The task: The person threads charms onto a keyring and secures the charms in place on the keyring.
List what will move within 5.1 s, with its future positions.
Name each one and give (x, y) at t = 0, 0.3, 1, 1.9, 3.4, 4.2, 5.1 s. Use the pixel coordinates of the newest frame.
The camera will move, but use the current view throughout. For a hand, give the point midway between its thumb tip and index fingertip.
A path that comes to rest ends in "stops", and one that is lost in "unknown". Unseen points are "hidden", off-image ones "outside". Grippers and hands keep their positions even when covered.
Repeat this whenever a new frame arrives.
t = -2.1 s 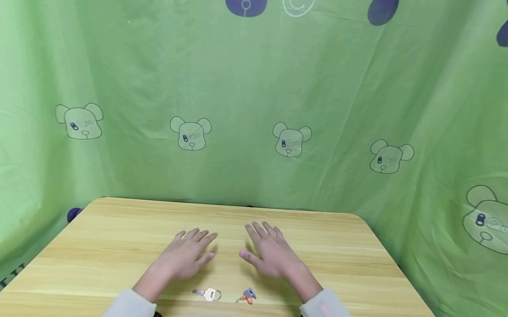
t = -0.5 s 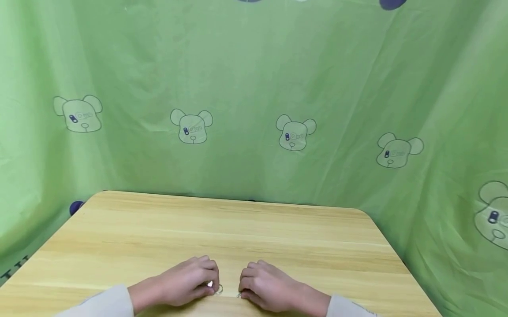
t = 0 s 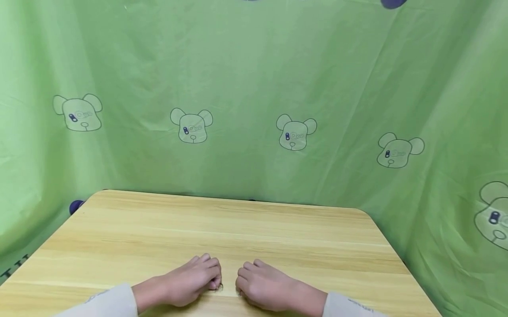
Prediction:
silver key on a keyring: (217, 285) (216, 282) (219, 263) (225, 239) (233, 233) hidden (229, 231)
left hand: (228, 285) (228, 278) (230, 258) (234, 233) (243, 227) unknown
right hand: (253, 287) (254, 281) (254, 263) (255, 234) (251, 225) stops

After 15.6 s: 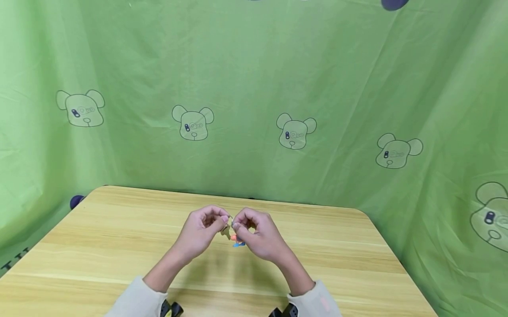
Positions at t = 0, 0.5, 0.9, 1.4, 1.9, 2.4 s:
silver key on a keyring: (226, 230) (226, 230) (224, 229) (224, 235) (223, 249) (222, 265)
small orange and blue charm: (237, 240) (237, 240) (236, 241) (237, 248) (241, 263) (239, 277)
left hand: (241, 217) (240, 217) (239, 217) (239, 225) (237, 243) (234, 259)
right hand: (247, 226) (246, 227) (245, 228) (246, 240) (251, 256) (250, 269)

